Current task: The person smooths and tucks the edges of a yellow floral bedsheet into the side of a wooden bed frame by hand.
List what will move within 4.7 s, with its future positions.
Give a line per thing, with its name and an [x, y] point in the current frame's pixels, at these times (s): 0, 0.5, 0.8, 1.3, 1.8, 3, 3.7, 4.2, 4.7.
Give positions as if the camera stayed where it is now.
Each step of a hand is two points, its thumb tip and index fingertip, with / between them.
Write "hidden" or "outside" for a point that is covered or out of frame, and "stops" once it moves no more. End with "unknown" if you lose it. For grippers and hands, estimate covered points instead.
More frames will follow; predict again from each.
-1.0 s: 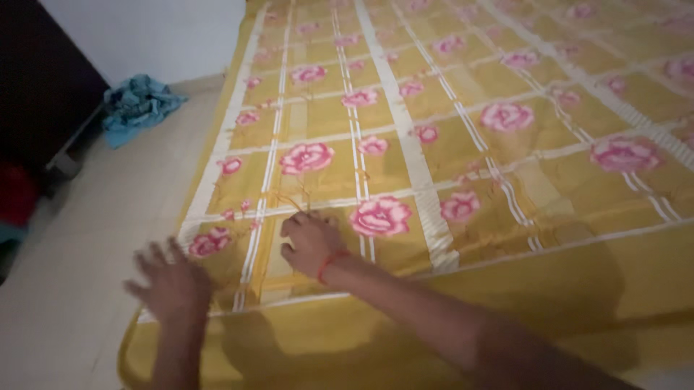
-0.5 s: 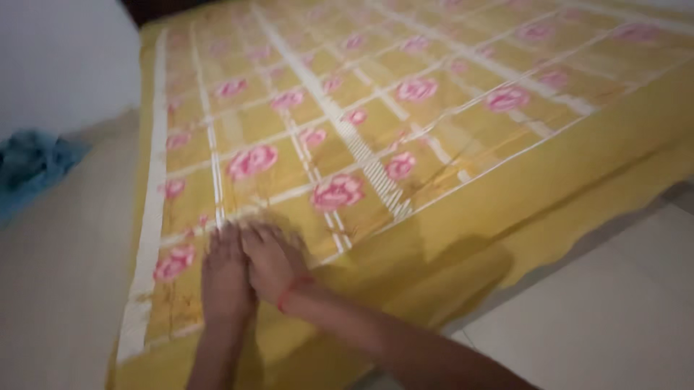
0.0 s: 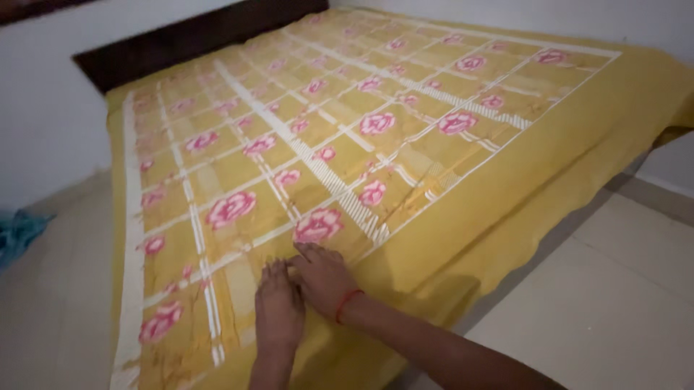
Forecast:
yellow floral bedsheet: [320, 146] [305, 131] [312, 122] [314, 127] [325, 115] [320, 102] stops
left hand: [291, 284]/[279, 260] [339, 228]/[332, 212] [358, 231]/[343, 209] [356, 188]/[347, 174] [374, 190]/[365, 175] [349, 88]/[336, 58] [386, 52]/[375, 24] [436, 13]/outside outside
right hand: [297, 279]/[290, 264] [346, 231]/[336, 203] [354, 230]/[349, 212] [357, 201]/[349, 198] [380, 192]/[376, 176] [356, 87]/[347, 66] [390, 54]/[382, 30] [441, 12]/outside outside

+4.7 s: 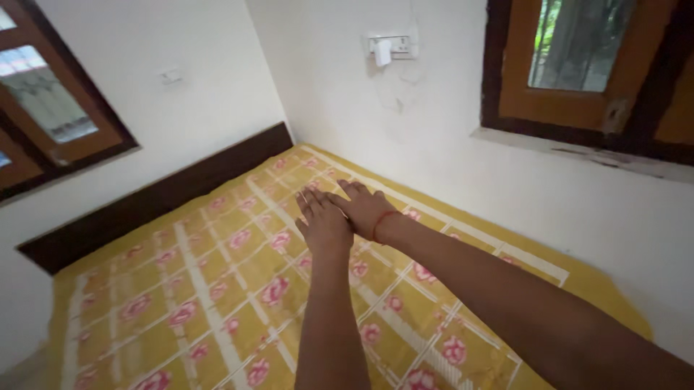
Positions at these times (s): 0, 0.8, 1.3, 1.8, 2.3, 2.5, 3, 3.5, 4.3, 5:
left hand: [338, 213]/[313, 185] [268, 223]/[240, 199] [157, 349]/[111, 329] outside outside outside outside outside [33, 345]/[36, 303] [96, 205]/[99, 179]
right hand: [344, 222]/[327, 193] [278, 231]/[268, 219] [156, 353]/[137, 339] outside outside outside outside outside [30, 347]/[58, 305] [125, 206]/[139, 185]

